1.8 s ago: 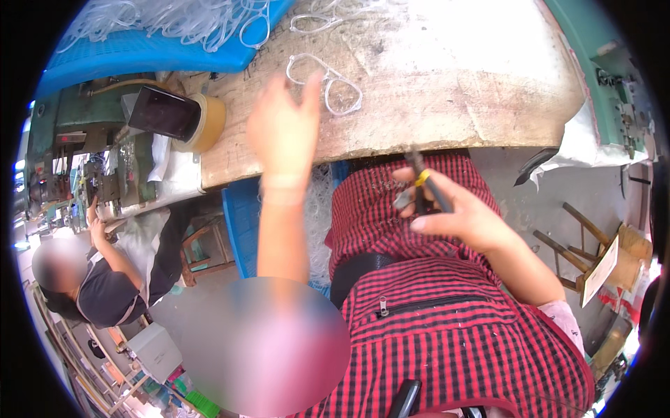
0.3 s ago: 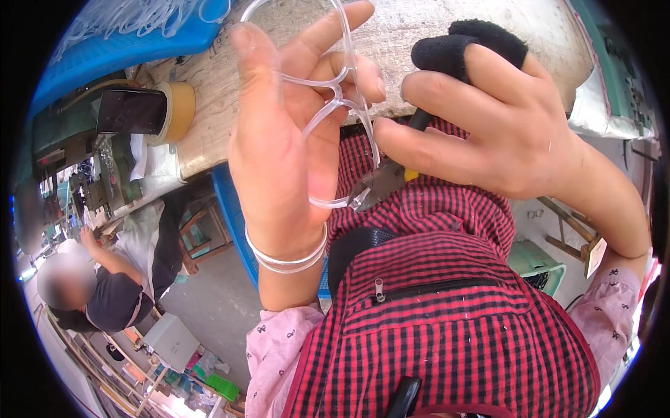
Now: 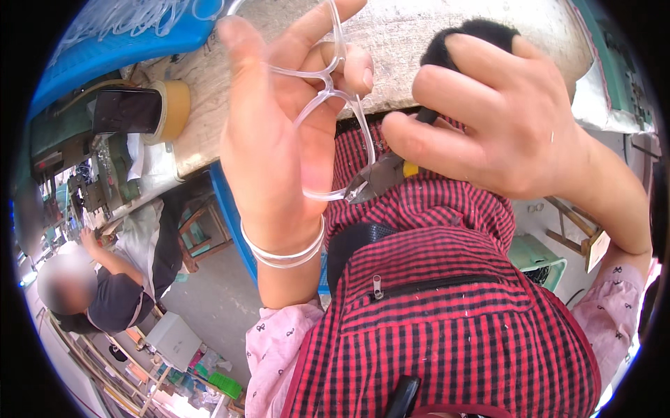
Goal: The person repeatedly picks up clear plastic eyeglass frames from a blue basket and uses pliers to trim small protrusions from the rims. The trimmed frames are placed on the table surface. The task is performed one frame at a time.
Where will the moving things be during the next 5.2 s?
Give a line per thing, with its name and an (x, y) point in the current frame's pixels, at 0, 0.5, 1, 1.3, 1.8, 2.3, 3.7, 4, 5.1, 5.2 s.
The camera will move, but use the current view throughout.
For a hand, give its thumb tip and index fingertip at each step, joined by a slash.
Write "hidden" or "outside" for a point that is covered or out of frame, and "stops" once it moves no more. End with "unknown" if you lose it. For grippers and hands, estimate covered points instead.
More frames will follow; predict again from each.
black and yellow cutting pliers: (404, 165) (411, 156) (402, 156) (414, 153) (440, 150) (402, 54) (438, 139) (412, 156) (409, 147) (394, 157)
clear plastic eyeglass frame: (328, 86) (234, 87) (231, 94) (268, 74) (310, 71) (383, 147) hidden hidden hidden hidden
clear plastic eyeglass frame: hidden hidden hidden hidden hidden hidden (261, 44) (338, 68) (248, 72) (241, 106)
left hand: (160, 80)/(310, 5) (99, 156)/(183, 24) (100, 182)/(189, 23) (106, 99)/outside (190, 43)/outside (234, 86)/(365, 24) (179, 37)/outside (214, 46)/(346, 1) (101, 157)/(196, 9) (130, 223)/(176, 46)
right hand: (450, 148)/(411, 123) (436, 163)/(402, 116) (425, 167)/(388, 120) (457, 137)/(405, 111) (449, 159)/(412, 115) (438, 74)/(393, 5) (437, 155)/(423, 111) (451, 147)/(399, 116) (436, 150)/(417, 116) (410, 169)/(400, 141)

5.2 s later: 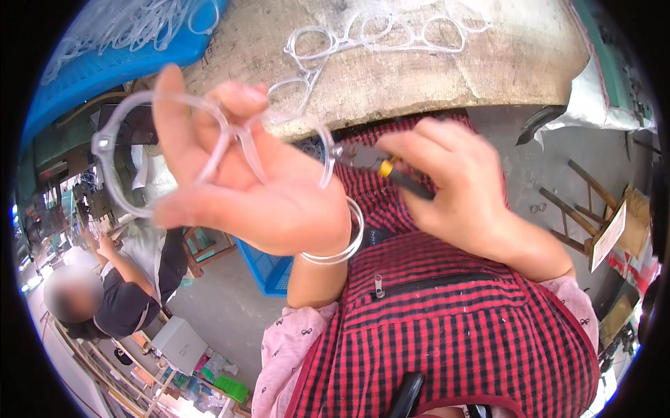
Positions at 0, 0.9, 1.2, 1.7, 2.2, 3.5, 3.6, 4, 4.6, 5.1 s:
black and yellow cutting pliers: (384, 166) (455, 155) (411, 158) (395, 161) (402, 162) (414, 179) (401, 190) (392, 180) (430, 158) (391, 173)
clear plastic eyeglass frame: (341, 38) outside (283, 82) (323, 92) (246, 105) hidden hidden hidden hidden hidden
clear plastic eyeglass frame: (298, 86) (298, 86) (298, 86) (298, 86) (298, 86) (255, 135) (269, 124) (319, 116) (240, 130) (239, 132)
left hand: (144, 238)/(173, 75) outside (220, 75)/(281, 33) (209, 79)/(325, 32) (126, 162)/(217, 35) (167, 122)/(285, 44) (175, 113)/(297, 42) (207, 89)/(340, 46) (144, 156)/(218, 48) (151, 177)/(209, 61)
right hand: (401, 177)/(389, 151) (444, 180)/(440, 139) (431, 157)/(394, 115) (431, 142)/(380, 124) (420, 167)/(392, 128) (430, 181)/(390, 146) (427, 182)/(382, 149) (426, 160)/(376, 144) (410, 194)/(394, 153) (405, 187)/(384, 161)

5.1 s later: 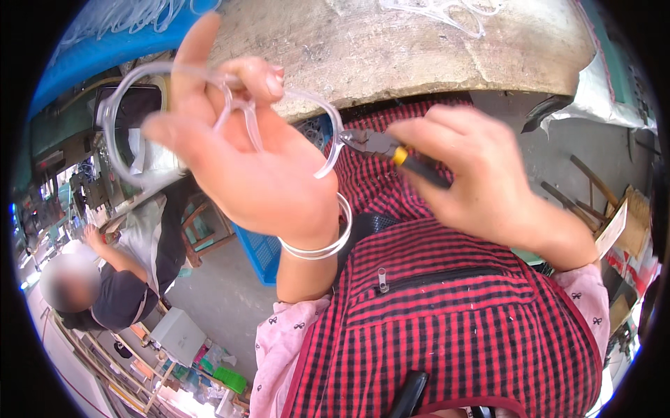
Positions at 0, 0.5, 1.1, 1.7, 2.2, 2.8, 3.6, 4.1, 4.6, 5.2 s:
black and yellow cutting pliers: (399, 154) (402, 156) (416, 105) (412, 121) (500, 95) (519, 64) (408, 172) (399, 163) (417, 155) (428, 97)
clear plastic eyeglass frame: (237, 102) (230, 141) (376, 198) (384, 199) hidden hidden hidden hidden hidden hidden
clear plastic eyeglass frame: hidden hidden hidden hidden hidden (461, 32) (318, 92) (325, 90) (231, 97) (375, 179)
left hand: (140, 154)/(207, 32) (138, 213)/(174, 71) (226, 145)/(342, 63) (240, 146)/(369, 80) (287, 195)/(278, 167) (427, 13)/(415, 2) (267, 49)/(347, 19) (268, 40)/(371, 16) (147, 90)/(205, 11) (228, 132)/(338, 60)
right hand: (413, 169)/(392, 140) (424, 163)/(395, 122) (446, 119)/(401, 61) (435, 133)/(398, 80) (491, 136)/(458, 83) (507, 82)/(468, 57) (440, 165)/(396, 132) (435, 140)/(398, 122) (432, 160)/(402, 116) (446, 119)/(418, 62)

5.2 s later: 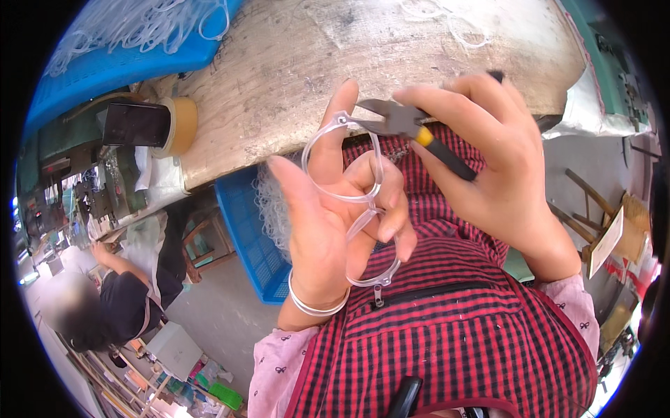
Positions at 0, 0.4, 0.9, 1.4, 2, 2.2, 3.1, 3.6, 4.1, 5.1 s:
black and yellow cutting pliers: (421, 130) (401, 133) (405, 144) (456, 75) (408, 191) (401, 183) (401, 167) outside hidden outside
clear plastic eyeglass frame: (372, 205) (381, 206) (350, 211) hidden hidden hidden hidden hidden hidden hidden
clear plastic eyeglass frame: (447, 19) (447, 19) (447, 19) (447, 19) (304, 117) (305, 115) (221, 132) hidden hidden hidden
left hand: (242, 158)/(340, 93) (251, 164)/(350, 96) (281, 178)/(346, 137) (310, 118)/(325, 90) (258, 49)/(348, 40) (256, 49)/(348, 37) (156, 98)/(224, 20) (207, 213)/(186, 191) outside (351, 50)/(347, 38)
right hand: (437, 148)/(412, 98) (427, 142)/(395, 92) (422, 145)/(399, 102) (449, 83)/(449, 68) (433, 181)/(385, 153) (428, 167)/(379, 146) (419, 163)/(384, 127) outside unknown

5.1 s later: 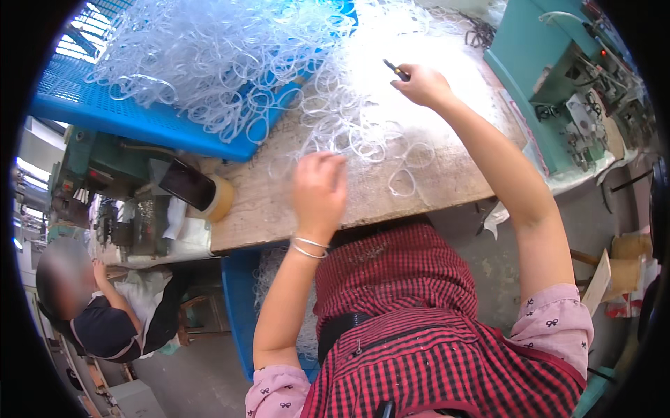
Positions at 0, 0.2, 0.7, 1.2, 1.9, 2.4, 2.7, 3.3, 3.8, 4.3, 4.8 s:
black and yellow cutting pliers: (398, 71) (453, 93) (456, 175) (369, 132) (376, 266) (367, 258) (369, 254) (364, 253) (426, 245) (418, 257) (376, 253)
bunch of clear eyeglass frames: (351, 104) (319, 136) stops
clear plastic eyeglass frame: hidden hidden hidden (305, 163) (315, 213) (333, 214) (328, 207) (287, 227) hidden hidden hidden
left hand: (348, 169)/(346, 160) (410, 167)/(418, 159) (395, 132)/(371, 124) (305, 163)/(299, 141) (292, 196)/(326, 174) (320, 186)/(350, 182) (305, 184)/(342, 176) (267, 233)/(260, 185) (270, 289)/(268, 273) (278, 127)/(274, 122) (257, 178)/(315, 155)
right hand: (391, 83)/(400, 71) (446, 81)/(440, 83) (451, 186)/(438, 165) (363, 144)/(356, 132) (382, 272)/(358, 244) (387, 245)/(358, 236) (391, 244)/(369, 235) (371, 254)/(360, 232) (415, 261)/(410, 241) (407, 275)/(405, 250) (387, 260)/(359, 229)

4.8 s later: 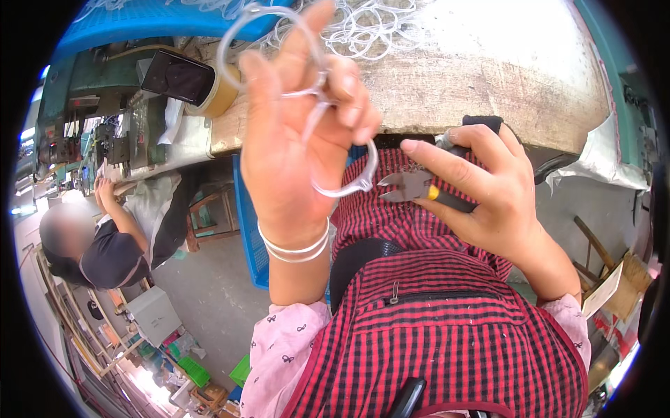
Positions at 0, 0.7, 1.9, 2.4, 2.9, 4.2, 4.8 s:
black and yellow cutting pliers: (430, 188) (437, 194) (472, 129) (459, 173) (458, 164) (429, 175) (420, 174)
clear plastic eyeglass frame: (319, 98) (381, 114) (245, 201) hidden hidden hidden hidden
clear plastic eyeglass frame: hidden hidden hidden (305, 28) (249, 66) (368, 84) (299, 94)
left hand: (242, 54)/(356, 16) (311, 36)/(413, 49) (246, 187)/(249, 124) (297, 33)/(310, 26) (204, 54)/(245, 14) (298, 38)/(382, 20) (208, 107)/(258, 19)
right hand: (439, 198)/(413, 149) (469, 180)/(438, 161) (467, 145)/(441, 130) (447, 210)/(430, 169) (446, 182)/(448, 139) (453, 170)/(436, 141) (415, 188)/(410, 160)

